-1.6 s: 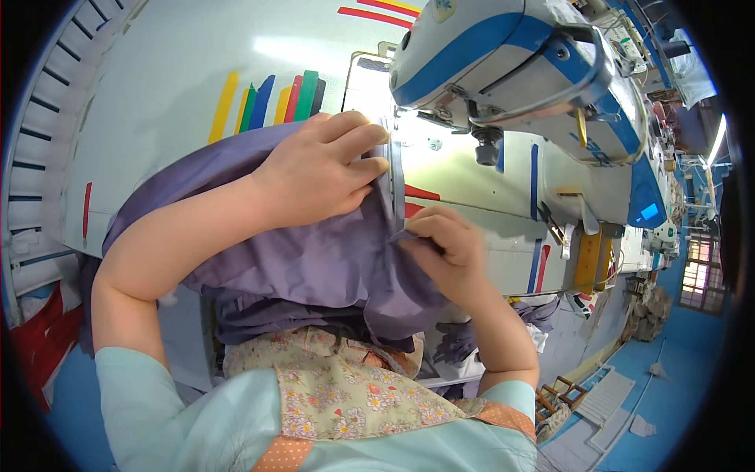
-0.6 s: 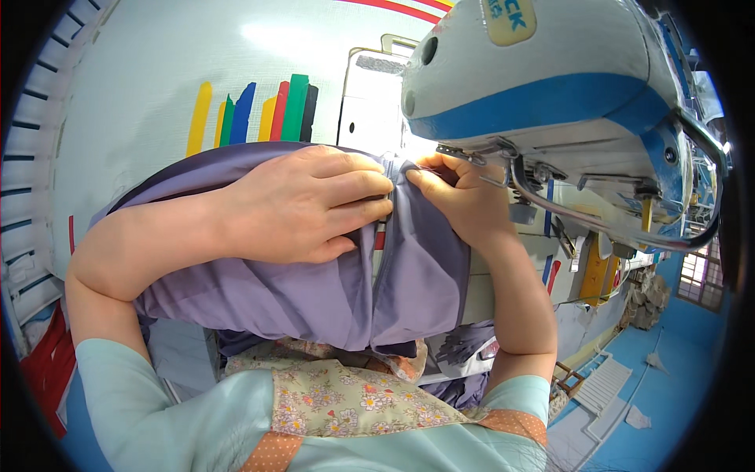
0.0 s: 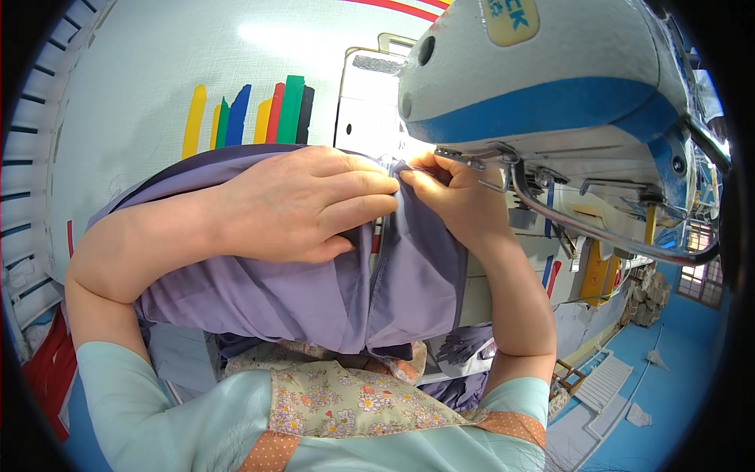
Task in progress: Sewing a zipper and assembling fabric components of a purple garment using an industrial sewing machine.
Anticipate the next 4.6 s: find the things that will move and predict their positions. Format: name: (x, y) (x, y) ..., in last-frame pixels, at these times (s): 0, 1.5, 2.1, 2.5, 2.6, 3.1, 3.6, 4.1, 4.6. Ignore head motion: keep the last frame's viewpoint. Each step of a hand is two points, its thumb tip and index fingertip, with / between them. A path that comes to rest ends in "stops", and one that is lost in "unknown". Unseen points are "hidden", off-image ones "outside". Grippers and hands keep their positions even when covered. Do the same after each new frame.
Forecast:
purple garment with zipper: (328, 274) (329, 262) (328, 264) (327, 261) (331, 259) (330, 255) stops
left hand: (335, 235)/(391, 205) (350, 216)/(394, 188) (352, 215)/(391, 188) (351, 210)/(394, 183) (350, 205)/(397, 180) (359, 195)/(397, 175) (359, 186)/(397, 172) (353, 190)/(407, 173) (356, 178)/(402, 162)
right hand: (403, 172)/(408, 169) (438, 178)/(414, 155) (442, 197)/(412, 170) (441, 174)/(414, 148) (439, 172)/(414, 149) (433, 172)/(414, 149) (434, 175)/(413, 153) (446, 169)/(426, 145) (440, 164)/(447, 156)

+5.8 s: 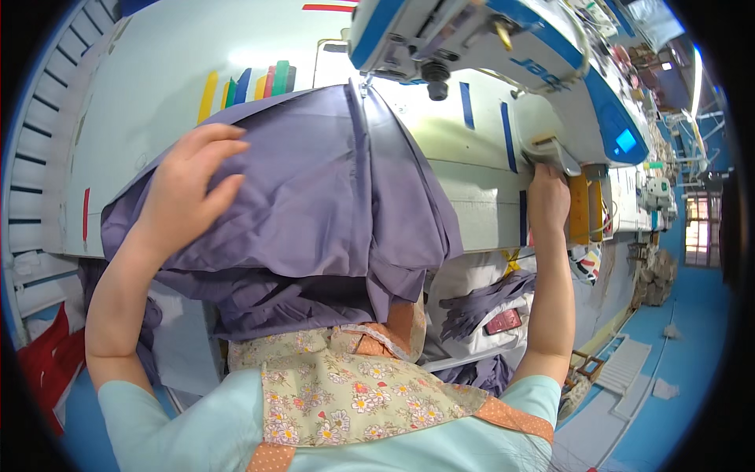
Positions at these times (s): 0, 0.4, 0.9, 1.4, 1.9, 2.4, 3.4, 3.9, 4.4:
purple garment with zipper: (307, 201) (307, 223) (318, 220) (308, 223) (296, 215) (291, 226) (292, 228) (301, 218) (311, 214)
metal thread snips: hidden (451, 135) (390, 100) (489, 102) stops
left hand: (232, 179)/(242, 145) (342, 176)/(369, 143) (342, 180)/(369, 144) (343, 178)/(369, 142) (206, 214)/(196, 162) (199, 189)/(195, 140) (198, 201)/(194, 158) (267, 300)/(277, 281) (368, 325)/(378, 298)
right hand: (538, 177)/(537, 172) (455, 146)/(451, 149) (394, 112)/(399, 128) (476, 102)/(489, 91) (421, 268)/(425, 248) (501, 265)/(507, 258) (398, 237)/(411, 208) (429, 291)/(424, 278) (411, 274)/(416, 270)

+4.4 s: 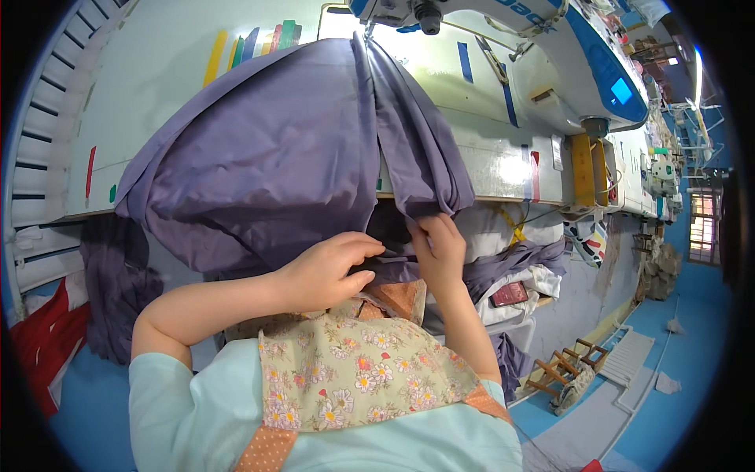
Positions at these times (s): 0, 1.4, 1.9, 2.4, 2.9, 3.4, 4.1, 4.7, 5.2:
purple garment with zipper: (313, 165) (311, 158) (297, 159) (305, 211) (308, 200) (299, 131) (299, 140) stops
left hand: (368, 278)/(380, 251) (500, 208)/(515, 202) (411, 223)/(418, 216) (353, 159)/(362, 151) (340, 150)/(358, 137) (331, 192)/(353, 175) (325, 207)/(345, 193) (332, 204)/(347, 189) (335, 201)/(346, 189)
right hand: (413, 229)/(418, 224) (527, 245)/(536, 236) (423, 188)/(429, 168) (413, 198)/(410, 175) (407, 193)/(411, 181) (385, 213)/(383, 194) (383, 211)/(376, 194) (379, 215)/(374, 197) (378, 219)/(369, 198)

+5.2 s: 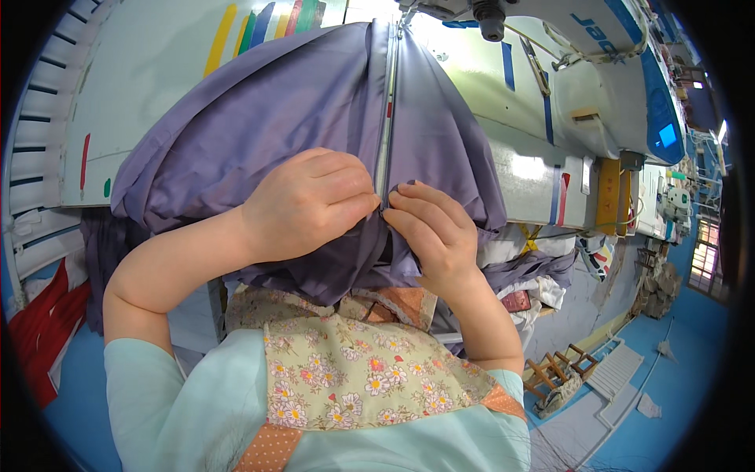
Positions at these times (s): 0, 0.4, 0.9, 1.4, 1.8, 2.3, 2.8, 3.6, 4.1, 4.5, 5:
purple garment with zipper: (319, 138) (319, 127) (328, 189) (327, 173) (325, 168) (329, 175) (329, 171) (331, 154) (337, 136) (340, 161) (355, 160)
left hand: (356, 210)/(370, 200) (354, 203)/(370, 194) (342, 159)/(382, 127) (343, 138)/(386, 104) (345, 129)/(382, 95) (350, 142)/(393, 107) (349, 136)/(390, 108) (360, 108)/(398, 88) (361, 87)/(404, 74) (352, 110)/(395, 95) (358, 113)/(393, 100)
right hand: (401, 234)/(394, 211) (399, 226)/(393, 203) (395, 229)/(392, 205) (395, 229)/(392, 205) (397, 230)/(391, 204) (396, 230)/(390, 206) (397, 229)/(390, 205) (409, 206)/(404, 181) (418, 173)/(410, 150) (417, 163)/(409, 137) (427, 134)/(415, 113)

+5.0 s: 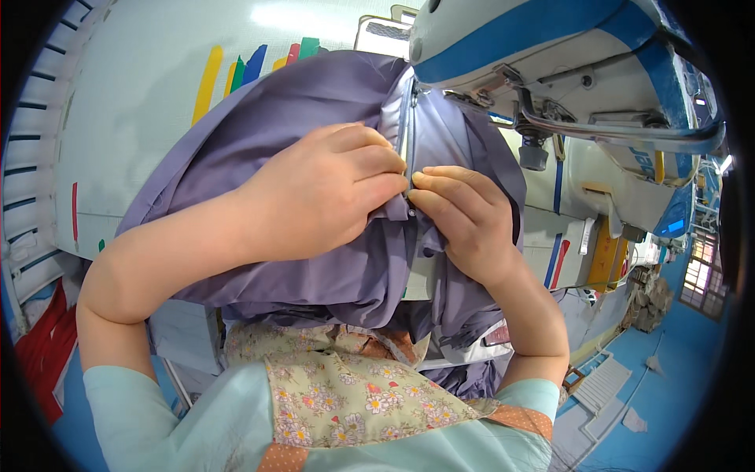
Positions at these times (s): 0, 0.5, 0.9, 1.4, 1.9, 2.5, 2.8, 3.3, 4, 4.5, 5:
purple garment with zipper: (354, 245) (346, 239) (345, 233) (339, 213) (339, 212) (338, 191) (349, 218) (343, 203) (340, 192) (339, 181) (338, 170)
left hand: (359, 191)/(398, 182) (359, 186)/(399, 181) (357, 179)/(393, 176) (358, 166)/(403, 159) (353, 168)/(397, 162) (355, 144)/(402, 141) (356, 169)/(399, 154) (353, 161)/(395, 150) (353, 151)/(393, 142) (363, 131)/(394, 128) (356, 119)/(402, 119)
right hand: (431, 213)/(421, 194) (425, 209)/(415, 193) (416, 214)/(410, 197) (427, 195)/(415, 180) (425, 190)/(414, 176) (433, 179)/(412, 162) (436, 177)/(416, 154) (435, 180)/(412, 158) (436, 176)/(411, 153) (437, 163)/(412, 137) (436, 157)/(404, 131)

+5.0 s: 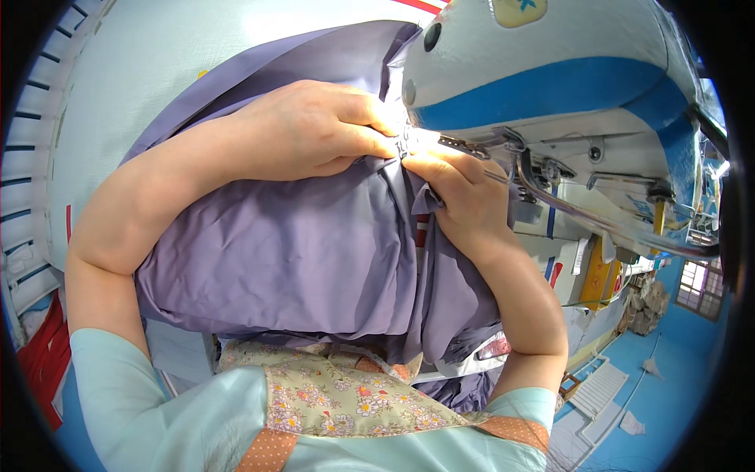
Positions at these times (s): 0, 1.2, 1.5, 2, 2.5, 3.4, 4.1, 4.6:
purple garment with zipper: (330, 203) (327, 225) (326, 239) (335, 245) (328, 230) (335, 232) (323, 238) (325, 241)
left hand: (348, 149)/(395, 151) (350, 138)/(358, 98) (371, 161)/(383, 133) (388, 165)/(386, 149) (380, 153)/(375, 143) (368, 163)/(381, 119) (337, 183)/(383, 170) (340, 193)/(386, 185)
right hand: (429, 186)/(398, 163) (423, 166)/(414, 150) (425, 168)/(415, 150) (428, 163)/(421, 145) (413, 184)/(405, 164) (420, 192)/(404, 167) (420, 197)/(402, 177) (419, 199)/(402, 181)

